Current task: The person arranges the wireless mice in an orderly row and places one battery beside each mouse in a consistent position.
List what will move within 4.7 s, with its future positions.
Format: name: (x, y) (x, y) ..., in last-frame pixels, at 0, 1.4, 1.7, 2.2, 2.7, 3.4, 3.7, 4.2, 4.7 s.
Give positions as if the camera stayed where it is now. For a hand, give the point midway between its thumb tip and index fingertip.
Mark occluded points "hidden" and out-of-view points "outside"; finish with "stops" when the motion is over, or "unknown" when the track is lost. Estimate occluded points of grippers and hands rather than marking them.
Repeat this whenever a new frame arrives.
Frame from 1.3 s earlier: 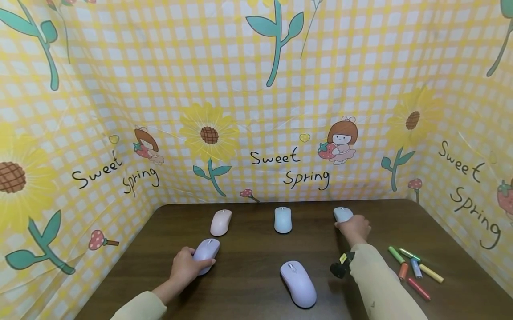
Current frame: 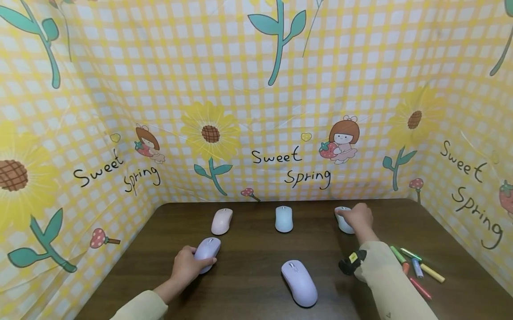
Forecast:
lavender wireless mouse: (299, 284) (299, 284) (299, 284) (299, 284) (299, 284) (298, 282) (297, 283) (297, 281) (293, 270)
right hand: (335, 211) (318, 215) (310, 226) (299, 246) (291, 271) (289, 280) (290, 281) (290, 282) (285, 272)

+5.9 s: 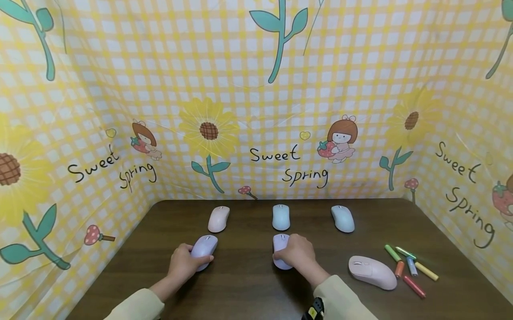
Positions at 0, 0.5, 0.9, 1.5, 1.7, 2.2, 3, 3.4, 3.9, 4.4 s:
right hand: (272, 251) (269, 252) (268, 253) (268, 252) (268, 252) (269, 251) (284, 245) (291, 238) (303, 239) (318, 244)

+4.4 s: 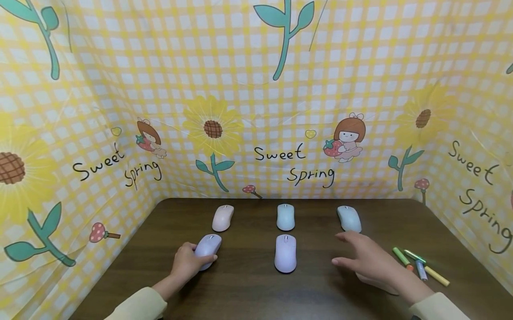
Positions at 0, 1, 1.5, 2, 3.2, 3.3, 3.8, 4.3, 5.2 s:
pale pink wireless mouse: (377, 282) (377, 282) (377, 274) (379, 274) (373, 254) (373, 254) (369, 254) (364, 254) (362, 255)
right hand: (323, 245) (354, 264) (362, 269) (367, 274) (363, 255) (363, 255) (359, 257) (354, 255) (350, 258)

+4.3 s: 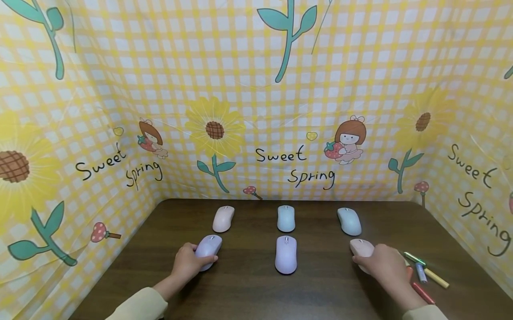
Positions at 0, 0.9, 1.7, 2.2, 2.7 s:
right hand: (354, 257) (350, 259) (350, 259) (352, 257) (375, 245)

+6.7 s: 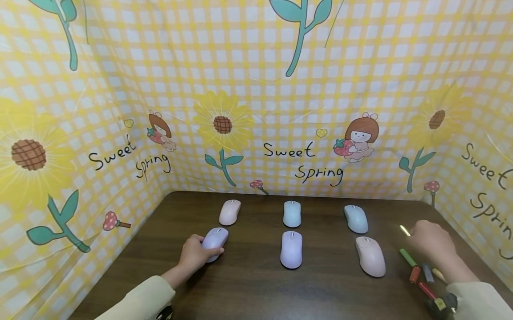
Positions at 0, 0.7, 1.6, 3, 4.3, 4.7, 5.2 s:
green and gold battery: (406, 231) (351, 215) (284, 210) hidden (243, 223) stops
right hand: (401, 238) (351, 222) (283, 216) (241, 223) (233, 227) (233, 228) (246, 214)

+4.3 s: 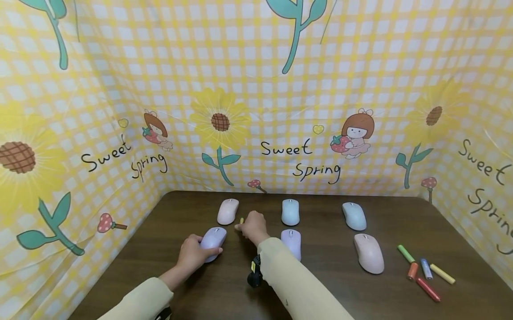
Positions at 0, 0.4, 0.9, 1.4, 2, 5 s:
right hand: (231, 226) (231, 228) (244, 214) (282, 205) (346, 215) unknown

